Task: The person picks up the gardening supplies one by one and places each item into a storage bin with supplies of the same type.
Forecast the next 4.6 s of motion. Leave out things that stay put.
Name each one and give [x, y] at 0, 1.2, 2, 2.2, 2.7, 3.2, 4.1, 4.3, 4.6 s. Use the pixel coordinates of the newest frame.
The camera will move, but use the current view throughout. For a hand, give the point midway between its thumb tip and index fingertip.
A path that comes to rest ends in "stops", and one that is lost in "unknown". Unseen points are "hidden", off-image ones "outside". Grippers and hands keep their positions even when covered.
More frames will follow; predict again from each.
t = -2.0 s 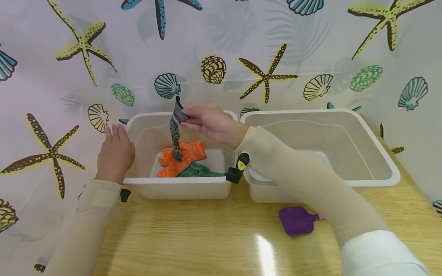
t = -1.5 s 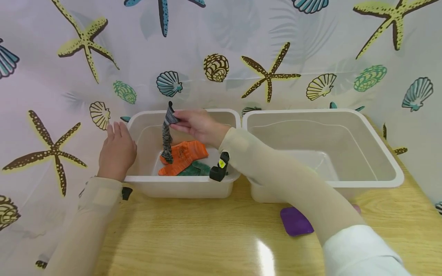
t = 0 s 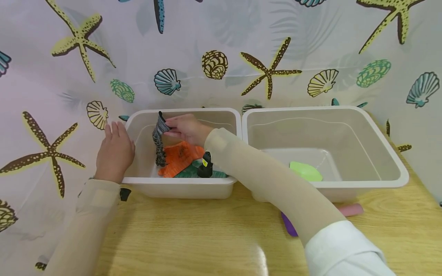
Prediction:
gray and black striped glove: [159, 140] [171, 147] [175, 149] stops
right hand: [170, 123] [182, 119] [177, 112] [174, 104] [169, 85] [228, 75] [365, 78] [380, 90] [378, 106]

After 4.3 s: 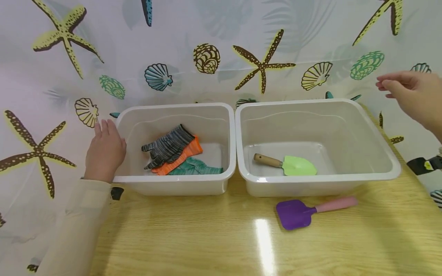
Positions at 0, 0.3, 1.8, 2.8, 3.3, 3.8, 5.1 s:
right hand: [373, 83] [371, 100] [354, 103] stops

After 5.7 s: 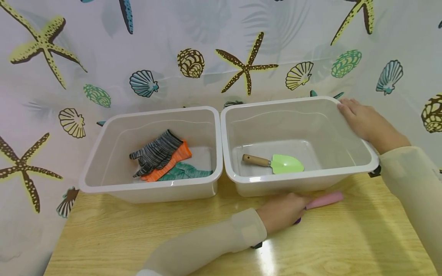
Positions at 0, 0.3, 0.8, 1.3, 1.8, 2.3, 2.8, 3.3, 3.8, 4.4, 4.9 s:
purple trowel with pink handle: [308, 205] [316, 204] [317, 207] [322, 214] [335, 212] [337, 216] [333, 216] [321, 186] [300, 153] [279, 124] [265, 117]
left hand: [305, 204] [312, 201] [309, 205] [321, 211] [334, 210] [336, 208] [332, 202] [319, 172] [296, 136] [271, 109] [257, 105]

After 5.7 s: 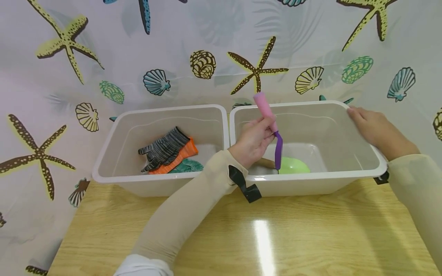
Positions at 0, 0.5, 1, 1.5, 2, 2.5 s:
purple trowel with pink handle: [275, 130] [277, 136] [280, 142] [294, 160] stops

